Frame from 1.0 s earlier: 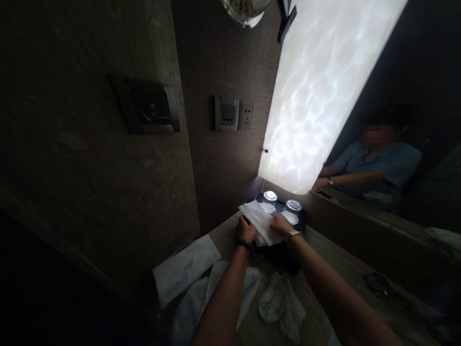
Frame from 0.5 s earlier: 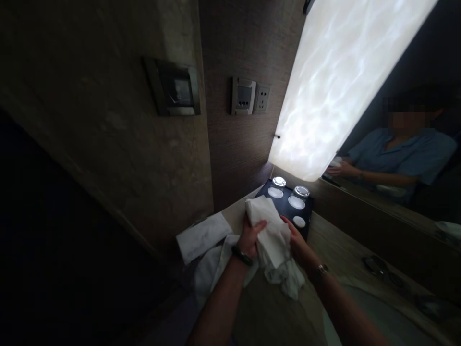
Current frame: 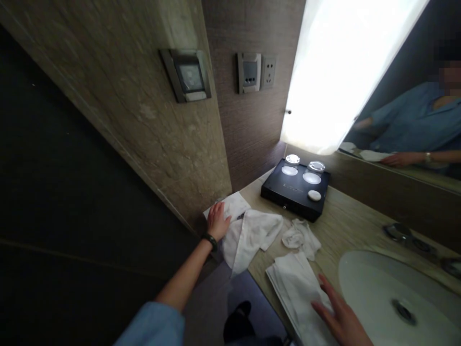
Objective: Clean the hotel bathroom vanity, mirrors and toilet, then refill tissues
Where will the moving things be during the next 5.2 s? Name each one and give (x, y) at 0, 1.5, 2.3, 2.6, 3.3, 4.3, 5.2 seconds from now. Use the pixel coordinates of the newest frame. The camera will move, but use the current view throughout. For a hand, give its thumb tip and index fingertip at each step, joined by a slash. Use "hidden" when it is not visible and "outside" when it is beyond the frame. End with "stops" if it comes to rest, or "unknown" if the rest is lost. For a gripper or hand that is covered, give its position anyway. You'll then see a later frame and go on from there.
stack of white tissues: (299, 293) (318, 309) stops
second bunch of white tissues: (229, 207) (220, 200) (227, 200) (236, 211) (257, 251) (248, 242) (244, 254)
left hand: (228, 217)/(225, 205) (219, 214)/(220, 209) (223, 214)/(230, 210) (222, 205)/(227, 201) (250, 239)/(250, 223) (250, 256)/(246, 227) (234, 238)/(233, 231)
right hand: (318, 303)/(316, 278) (229, 208)/(232, 211) (231, 204)/(237, 209) (260, 209)/(261, 207) (288, 253)/(292, 254) (259, 246)/(260, 247) (253, 266)/(258, 259)

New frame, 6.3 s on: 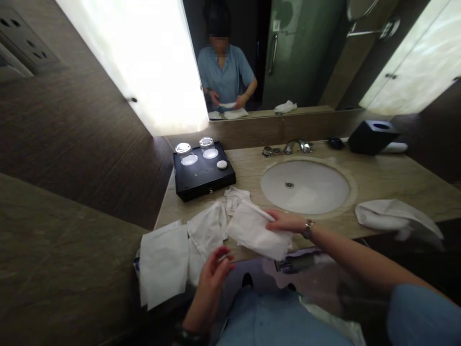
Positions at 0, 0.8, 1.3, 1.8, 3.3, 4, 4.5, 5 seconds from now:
stack of white tissues: (261, 235) (294, 233) (365, 220) (370, 192) (348, 146) hidden hidden hidden
black cube tissue box: (372, 136) (372, 136) (372, 136) (372, 136) (384, 124) (367, 132) (373, 131) (373, 131)
single white tissue: hidden hidden hidden hidden hidden (352, 163) (379, 155) (405, 152)
left hand: (225, 260)/(221, 251) (309, 235)/(296, 231) (422, 229)/(398, 223) (395, 182)/(375, 187) (364, 150)/(355, 141) (351, 157)/(341, 162) (376, 148)/(358, 148) (378, 147)/(378, 155)
right hand: (269, 231)/(258, 221) (321, 232)/(302, 214) (396, 238)/(377, 208) (387, 144)/(386, 130) (403, 124)/(400, 113) (372, 133)/(365, 126) (387, 136)/(376, 129) (423, 139)/(416, 143)

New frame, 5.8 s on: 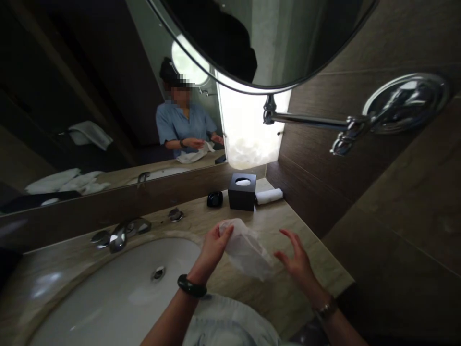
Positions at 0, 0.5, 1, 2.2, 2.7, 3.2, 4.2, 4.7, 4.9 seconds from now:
single white tissue: (246, 249) (238, 240) (237, 159) hidden hidden hidden hidden hidden hidden
white hand towel: (229, 324) (229, 324) hidden hidden hidden hidden (254, 333) (255, 297) (255, 281)
left hand: (235, 224)/(236, 223) (241, 241)/(239, 229) (221, 189)/(224, 188) (225, 150)/(229, 145) outside outside (232, 307)/(229, 290) outside unknown
right hand: (273, 248)/(279, 231) (239, 221)/(237, 233) (244, 165)/(245, 168) (310, 201)/(298, 190) outside outside (240, 324)/(228, 301) unknown

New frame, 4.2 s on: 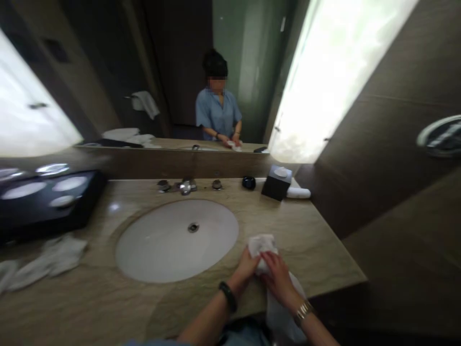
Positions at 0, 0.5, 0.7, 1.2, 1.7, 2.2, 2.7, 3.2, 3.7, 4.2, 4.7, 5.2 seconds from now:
crumpled white cleaning cloth: (49, 261) (49, 261) (106, 250) hidden outside outside hidden hidden hidden outside outside (253, 256)
white hand towel: (277, 284) (287, 255) (291, 243) (325, 243) (325, 243) (325, 243) (325, 243) (325, 243) (325, 243) (325, 243) (325, 243) (307, 252)
left hand: (267, 257)/(263, 247) (115, 242)/(97, 233) unknown

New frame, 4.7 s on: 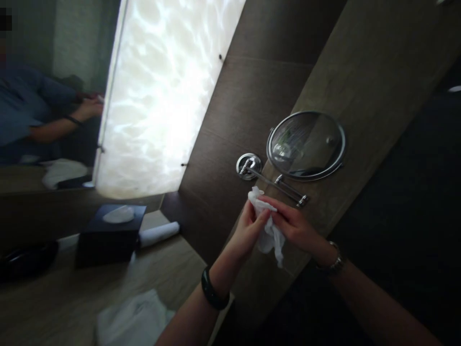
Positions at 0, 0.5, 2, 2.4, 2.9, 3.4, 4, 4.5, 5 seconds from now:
crumpled white cleaning cloth: (267, 223) outside outside stops
white hand towel: (135, 320) outside outside outside outside outside (163, 308) (160, 299) (161, 284)
left hand: (268, 207)/(263, 195) outside outside (173, 325)/(166, 306) outside outside (135, 324)/(130, 312) (137, 327)/(138, 328) (151, 300)/(148, 299)
right hand: (272, 211)/(261, 196) (164, 333)/(164, 328) (212, 306)/(215, 310) (173, 301)/(168, 299) (160, 313)/(160, 295) (177, 326)/(162, 321) (182, 320)/(186, 296) (176, 300)/(173, 308) (173, 287)/(168, 296)

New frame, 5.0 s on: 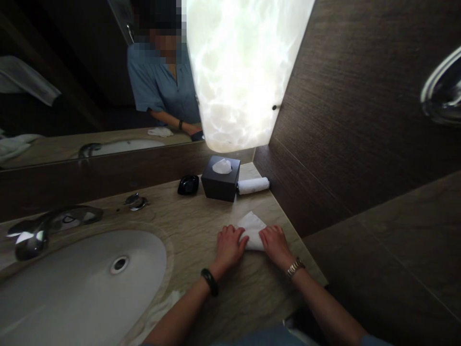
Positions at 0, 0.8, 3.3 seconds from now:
black cube tissue box: (221, 178) (220, 177) (210, 184)
white hand towel: (251, 234) (248, 197) (233, 204)
left hand: (245, 238)/(244, 234) (208, 182)/(197, 178) (91, 259)/(97, 238)
right hand: (261, 236)/(258, 239) (262, 204)/(251, 196) (182, 274)/(176, 261)

